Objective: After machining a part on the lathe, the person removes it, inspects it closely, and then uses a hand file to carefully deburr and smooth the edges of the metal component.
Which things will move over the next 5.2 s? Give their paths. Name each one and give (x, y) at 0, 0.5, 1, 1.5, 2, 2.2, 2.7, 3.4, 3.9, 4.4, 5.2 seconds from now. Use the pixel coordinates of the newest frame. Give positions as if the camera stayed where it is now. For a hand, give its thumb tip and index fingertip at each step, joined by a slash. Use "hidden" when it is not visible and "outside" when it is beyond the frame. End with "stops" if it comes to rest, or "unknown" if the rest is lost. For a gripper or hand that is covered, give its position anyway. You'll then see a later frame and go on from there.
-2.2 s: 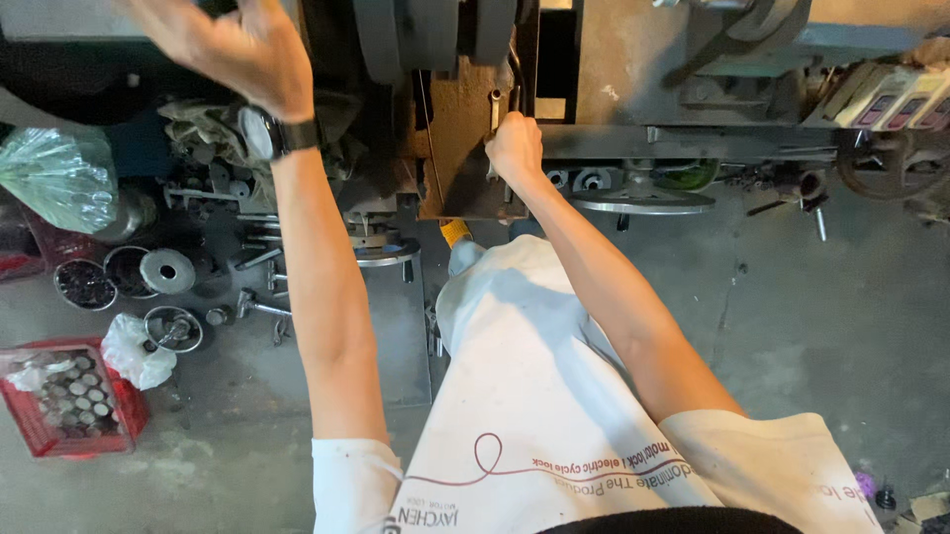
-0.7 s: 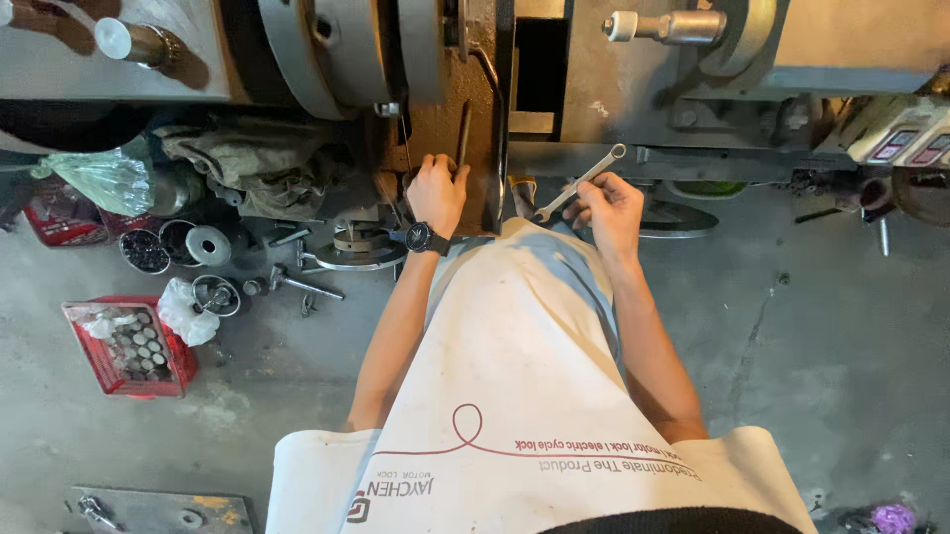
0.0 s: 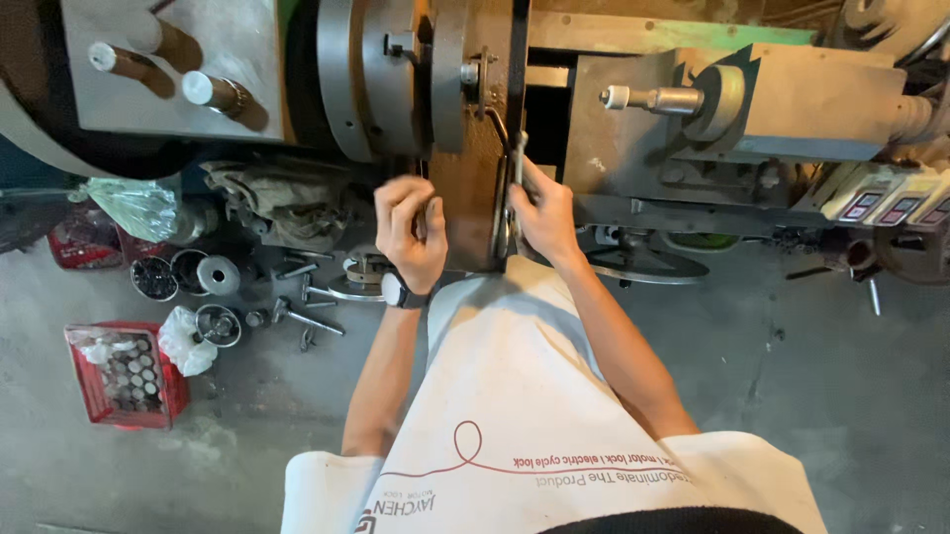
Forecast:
silver combination wrench: (517, 175) (494, 126) (488, 123) (507, 122) (491, 113) (488, 108) (493, 91) (458, 219) (458, 219) (478, 216) (485, 211)
left hand: (433, 197)/(434, 191) (488, 86)/(472, 50) (491, 73)/(473, 60) (486, 78)/(471, 67) stops
right hand: (516, 192)/(515, 161) (493, 163)/(498, 163) (484, 165)/(495, 116) (504, 162)/(507, 111) (481, 154)/(492, 103) (487, 160)/(504, 105) (490, 137)/(500, 66) (506, 156)/(502, 149) (459, 217)/(474, 212) (469, 213)/(487, 219) (497, 106)/(490, 106)

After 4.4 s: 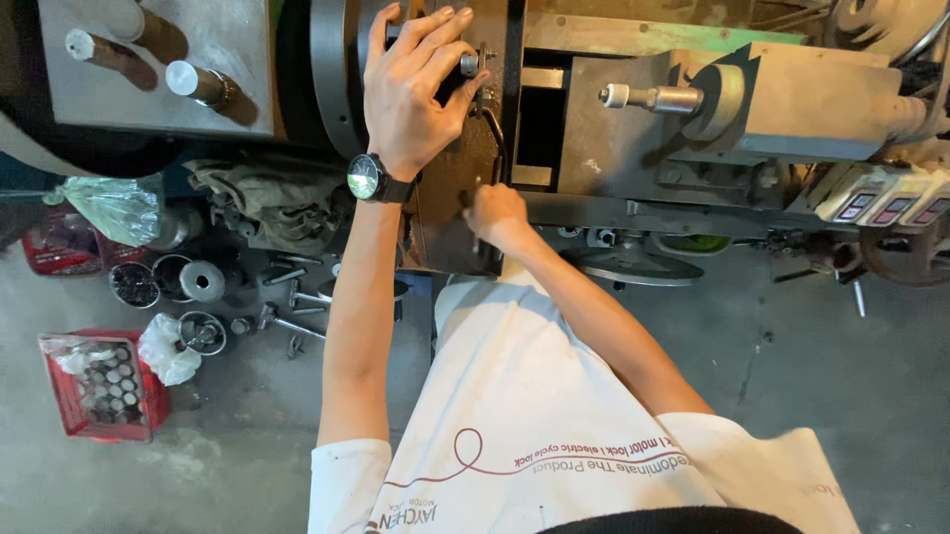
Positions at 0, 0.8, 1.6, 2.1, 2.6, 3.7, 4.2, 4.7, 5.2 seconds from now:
right hand: (465, 214)/(484, 220) (496, 102)/(489, 103) (494, 104)/(493, 100) (493, 95)/(491, 108) (499, 91)/(491, 102) (492, 109)/(497, 93) (517, 88)/(518, 80) (487, 98)/(489, 96) (487, 92)/(491, 93)

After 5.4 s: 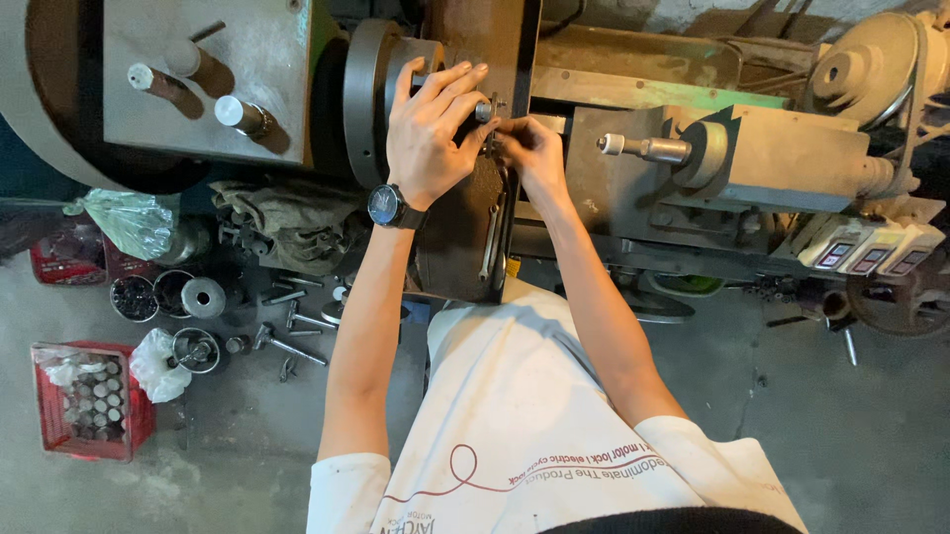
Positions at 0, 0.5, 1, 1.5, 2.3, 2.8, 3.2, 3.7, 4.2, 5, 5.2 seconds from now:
right hand: (499, 139)/(501, 140) (501, 140)/(502, 134) (503, 142)/(503, 135) (502, 142)/(504, 134) (504, 110)/(508, 100) (509, 110)/(508, 99) (510, 107)/(506, 110) (510, 105)/(506, 112) (510, 100)/(511, 112) (511, 106)/(513, 99) (506, 112)/(508, 108)

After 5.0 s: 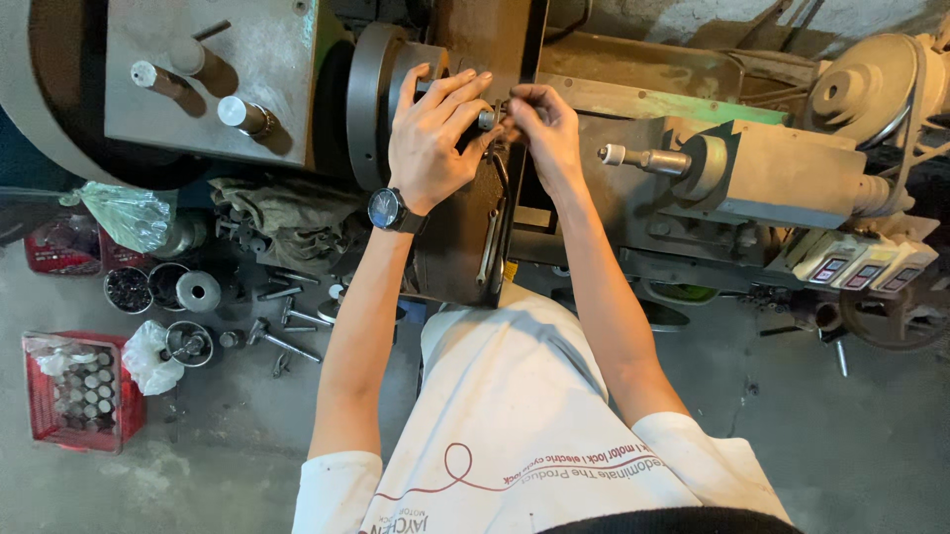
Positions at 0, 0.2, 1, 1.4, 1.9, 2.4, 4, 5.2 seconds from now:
round metal clamp plate: (497, 122) (497, 122) (507, 134) (541, 230) (491, 263) (449, 233) hidden hidden
steel connecting rod: hidden hidden hidden (487, 131) (510, 203) (325, 413) outside outside
olive-brown rag: (287, 220) (287, 220) (287, 220) (287, 220) (287, 220) (287, 220) (339, 524) outside
left hand: (499, 127)/(487, 114) (500, 126)/(487, 114) (496, 127)/(488, 115) (508, 134)/(503, 122) (501, 202)/(505, 197) (313, 424)/(315, 423) outside outside
right hand: (513, 113)/(515, 107) (508, 119)/(510, 115) (494, 168)/(506, 118) (526, 255)/(537, 219) (478, 294)/(494, 242) (466, 245)/(465, 218) outside outside

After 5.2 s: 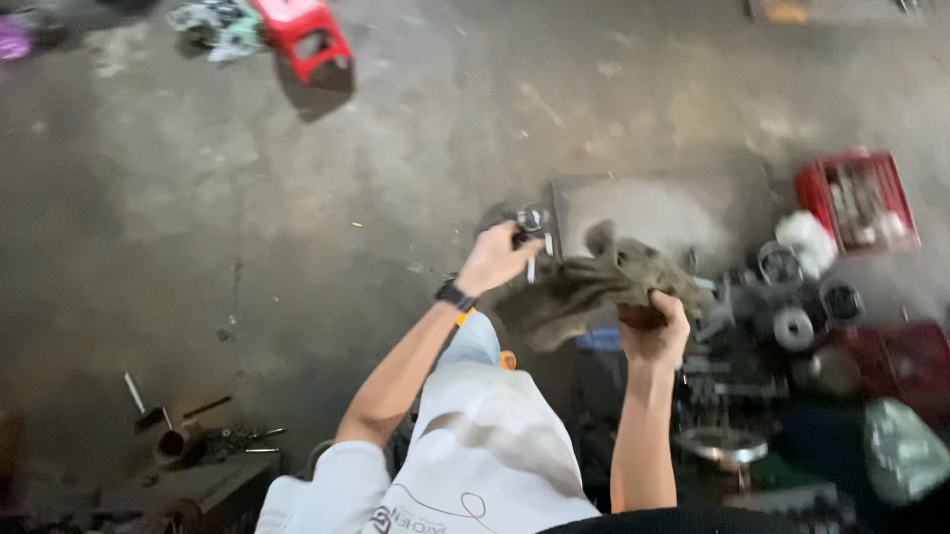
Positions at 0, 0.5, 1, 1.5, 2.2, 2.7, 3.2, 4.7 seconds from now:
steel connecting rod: (527, 227) (581, 276) (616, 278) hidden hidden (620, 303) (598, 246) hidden
olive-brown rag: (609, 289) (646, 278) (637, 281) (561, 328) (634, 296) (612, 313) (670, 327) (611, 292)
left hand: (545, 249)/(533, 253) (571, 290)/(571, 290) (622, 298)/(608, 317) (616, 313)/(614, 288) (652, 309)/(652, 286) (613, 319)/(592, 323) (597, 272)/(592, 283) (567, 287)/(568, 278)
right hand: (652, 292)/(659, 313) (611, 282)/(655, 273) (634, 295)/(652, 292) (593, 321)/(601, 310) (642, 304)/(645, 295) (636, 319)/(643, 304) (710, 343)/(697, 332) (630, 304)/(648, 287)

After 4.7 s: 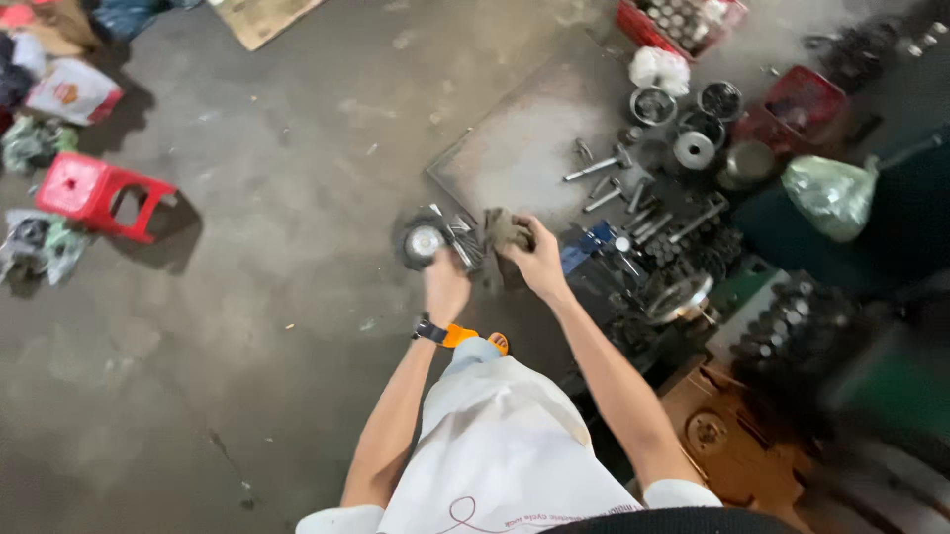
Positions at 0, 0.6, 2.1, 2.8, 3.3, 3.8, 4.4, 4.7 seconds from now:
steel connecting rod: hidden hidden (466, 296) (549, 301) (515, 319) (505, 324) (490, 325) (478, 317)
olive-brown rag: (505, 242) (469, 259) (810, 340) stops
steel pin with roller bearing: hidden outside hidden (591, 313) (544, 330) (532, 337) (524, 338) (519, 332)
left hand: (455, 271)/(452, 262) (455, 286)/(452, 266) (480, 303)/(483, 297) (580, 346)/(574, 290) (548, 339)/(546, 312) (537, 347)/(534, 322) (527, 354)/(515, 315) (459, 315)/(489, 292)
right hand: (504, 253)/(507, 228) (504, 296)/(509, 260) outside (574, 330)/(597, 303) (545, 342)/(550, 326) (546, 333)/(539, 331) (529, 351)/(533, 335) (527, 347)/(531, 330)

